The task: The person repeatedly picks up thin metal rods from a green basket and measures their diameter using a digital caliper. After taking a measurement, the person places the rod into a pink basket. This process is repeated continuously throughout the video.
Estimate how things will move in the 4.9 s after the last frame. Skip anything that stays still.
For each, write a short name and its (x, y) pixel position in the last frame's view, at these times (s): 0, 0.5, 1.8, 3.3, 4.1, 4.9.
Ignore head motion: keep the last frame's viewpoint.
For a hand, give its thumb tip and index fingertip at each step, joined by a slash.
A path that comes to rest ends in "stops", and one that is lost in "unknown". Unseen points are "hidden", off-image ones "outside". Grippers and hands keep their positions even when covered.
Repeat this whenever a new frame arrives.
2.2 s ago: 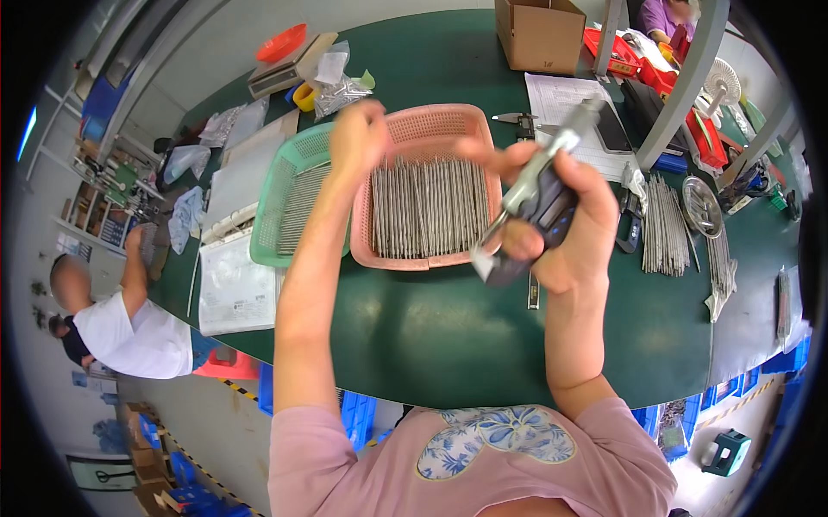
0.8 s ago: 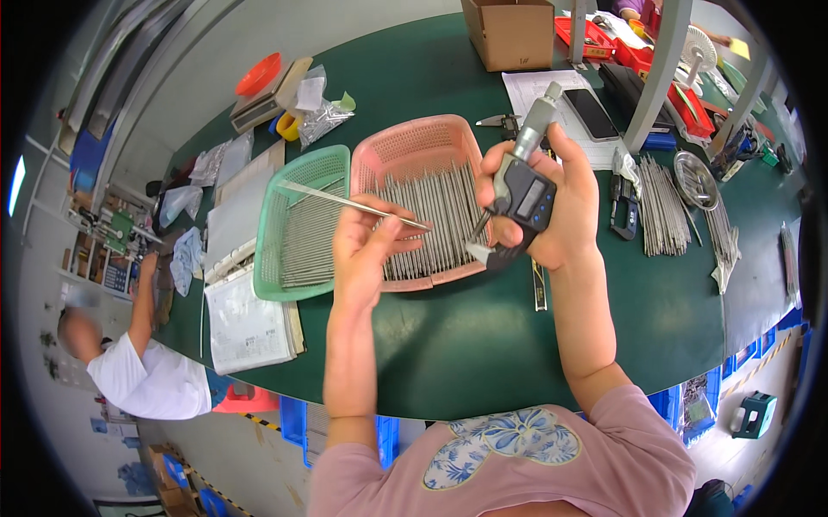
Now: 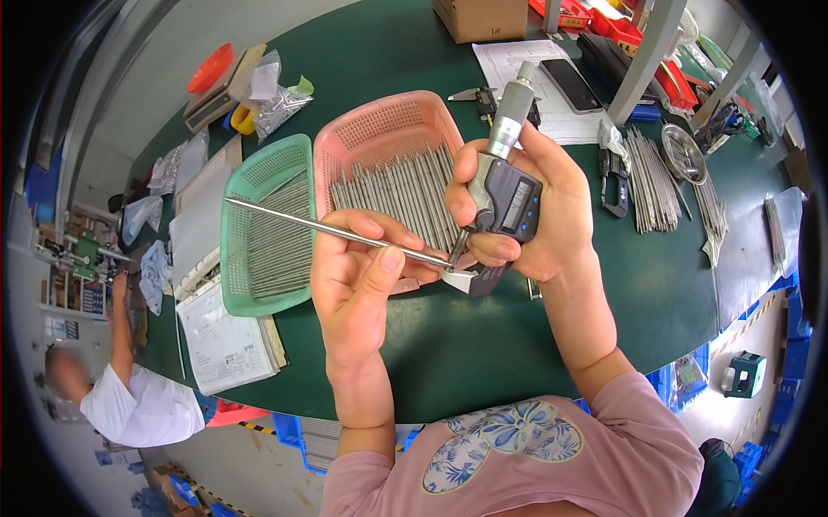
digital micrometer: (503, 194) (508, 195) (440, 184) (435, 182) (453, 175) (451, 163)
thin metal rod: (339, 233) (349, 228) (280, 199) (294, 226) (319, 193) (258, 220)
left hand: (394, 247)/(375, 225) (405, 247)/(386, 223) (312, 199)/(306, 185) (336, 235)/(327, 213) (392, 213)/(358, 191) (283, 203)/(279, 189)
right hand: (530, 119)/(468, 168) (544, 109)/(467, 167) (448, 120)/(408, 142) (465, 102)/(397, 148) (469, 95)/(418, 133) (461, 99)/(417, 127)

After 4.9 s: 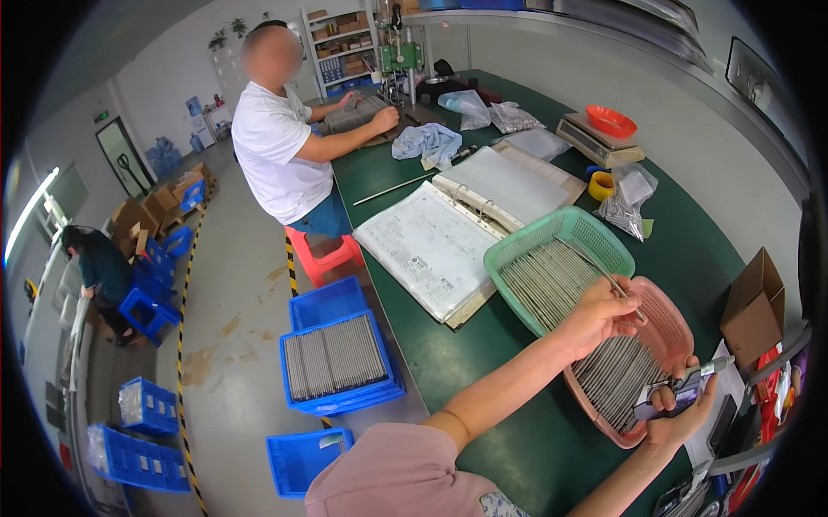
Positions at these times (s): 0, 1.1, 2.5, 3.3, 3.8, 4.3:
thin metal rod: (605, 277) (647, 320) (644, 326) (645, 326) (644, 335) (644, 335)
left hand: (634, 299)/(630, 285) (657, 372)/(661, 348) (645, 370)/(654, 341) (644, 374)/(647, 353) (642, 384)/(649, 358) (640, 389)/(647, 363)
right hand: (715, 374)/(695, 360) (717, 381)/(697, 366) (720, 377)/(692, 362) (731, 380)/(694, 363) stops

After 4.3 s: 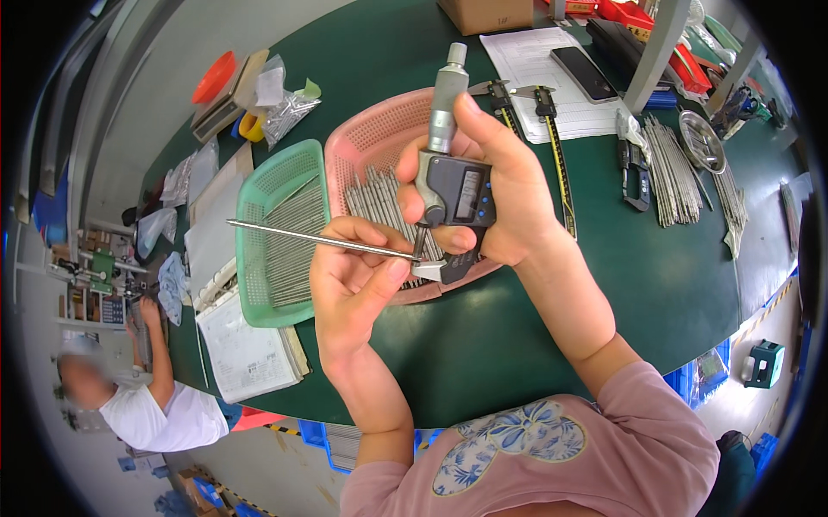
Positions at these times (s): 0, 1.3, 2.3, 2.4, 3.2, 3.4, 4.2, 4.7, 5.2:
digital micrometer: (453, 186) (453, 191) (450, 195) (452, 193) (448, 198) (453, 195) (487, 132) (470, 142) (435, 184)
thin metal rod: (323, 240) (324, 242) (325, 252) (324, 252) (322, 266) (325, 266) (405, 237) (325, 218) (301, 252)
left hand: (404, 263)/(373, 235) (396, 257)/(369, 240) (395, 265)/(372, 250) (395, 266)/(372, 251) (397, 280)/(369, 260) (399, 279)/(372, 259) (380, 342)/(422, 300) (269, 282)/(328, 191) (353, 234)/(355, 224)
right hand: (478, 87)/(406, 164) (482, 88)/(401, 169) (471, 92)/(397, 178) (471, 92)/(397, 178) (453, 107)/(416, 175) (455, 107)/(418, 174) (451, 145)/(452, 125) (433, 160)/(438, 136) (395, 211)/(404, 189)

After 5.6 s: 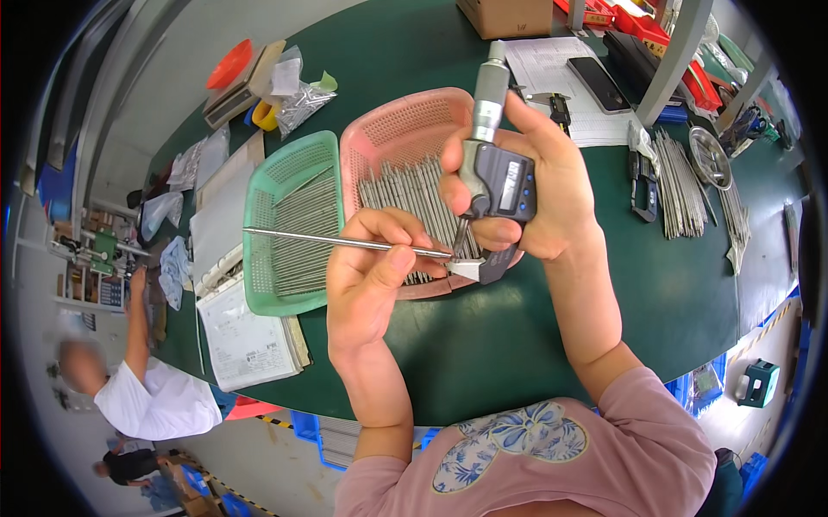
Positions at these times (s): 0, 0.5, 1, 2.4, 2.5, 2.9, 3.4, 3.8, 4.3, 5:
digital micrometer: (495, 177) (482, 185) (482, 187) (481, 186) (477, 186) (479, 186) (474, 194) (481, 188) (492, 169) (511, 192)
thin metal rod: (348, 242) (346, 247) (349, 236) (352, 241) (349, 243) (349, 249) (345, 260) (351, 252) (305, 248) (295, 267)
left hand: (405, 250)/(402, 237) (407, 259)/(403, 246) (415, 256)/(401, 240) (425, 262)/(407, 243) (424, 263)/(405, 243) (426, 268)/(406, 248) (422, 280)/(407, 257) (420, 261)/(420, 245) (345, 244)/(365, 235) (271, 276)/(272, 269)
right hand: (516, 92)/(452, 153) (503, 92)/(437, 163) (505, 91)/(435, 173) (499, 90)/(433, 166) (498, 92)/(433, 168) (499, 93)/(432, 165) (491, 96)/(429, 185) (497, 92)/(437, 171) (492, 101)/(456, 127) (547, 90)/(473, 153)

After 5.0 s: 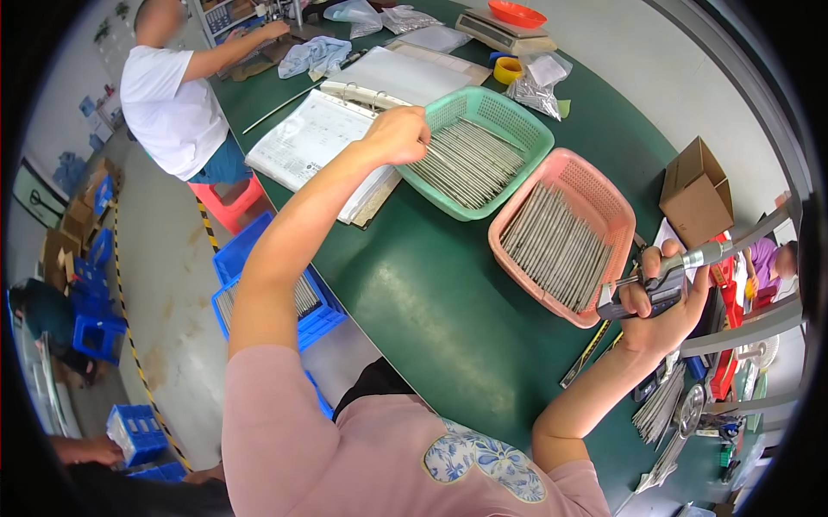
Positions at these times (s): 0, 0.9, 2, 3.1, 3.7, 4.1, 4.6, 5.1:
digital micrometer: (660, 284) (661, 268) (654, 269) (649, 265) (642, 262) (629, 257) stops
small bunch of metal rods: hidden hidden hidden (445, 186) (457, 179) (459, 173) (457, 167) hidden
left hand: (421, 146)/(426, 143) (480, 140)/(486, 138) (468, 169)/(453, 164) (420, 181)/(444, 160) (432, 189)/(436, 166) (426, 179)/(442, 165) (420, 159)/(441, 153) (433, 156)/(452, 141)
right hand: (712, 266)/(674, 250) (693, 255)/(661, 233) (703, 255)/(657, 231) (695, 250)/(652, 228) (689, 246)/(642, 223) (676, 237)/(629, 218) (671, 236)/(633, 217) (673, 237)/(636, 220)

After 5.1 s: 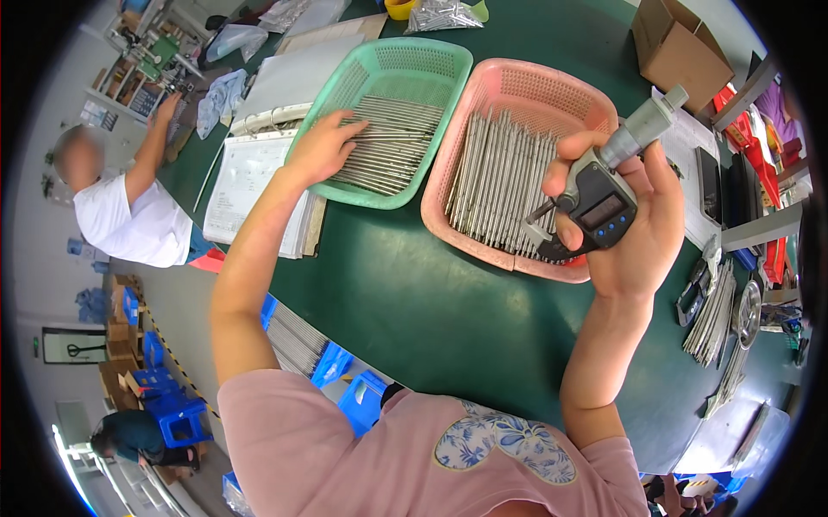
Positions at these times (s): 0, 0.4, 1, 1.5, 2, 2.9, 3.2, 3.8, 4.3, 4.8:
digital micrometer: (598, 196) (640, 198) (699, 243) (622, 427) (632, 401) (639, 335) (636, 334) (615, 350) (590, 363) (588, 366)
thin metal rod: hidden hidden hidden hidden hidden hidden (549, 167) (513, 265) (505, 321) (511, 328)
left hand: (351, 145)/(363, 119) (410, 92)/(391, 73) (381, 300)/(351, 267) (410, 121)/(399, 101) (484, 267)/(486, 233) (567, 130)/(554, 121) (573, 145)/(575, 124) (534, 257)/(541, 275) (516, 307)/(522, 329) (524, 324)/(523, 340)
right hand: (658, 142)/(587, 139) (713, 167)/(636, 141) (758, 267)/(745, 207) (651, 438)/(645, 405) (655, 411)/(645, 368) (662, 329)/(646, 307) (664, 327)/(649, 306) (666, 334)/(616, 323) (635, 337)/(586, 344) (637, 337)/(578, 344)

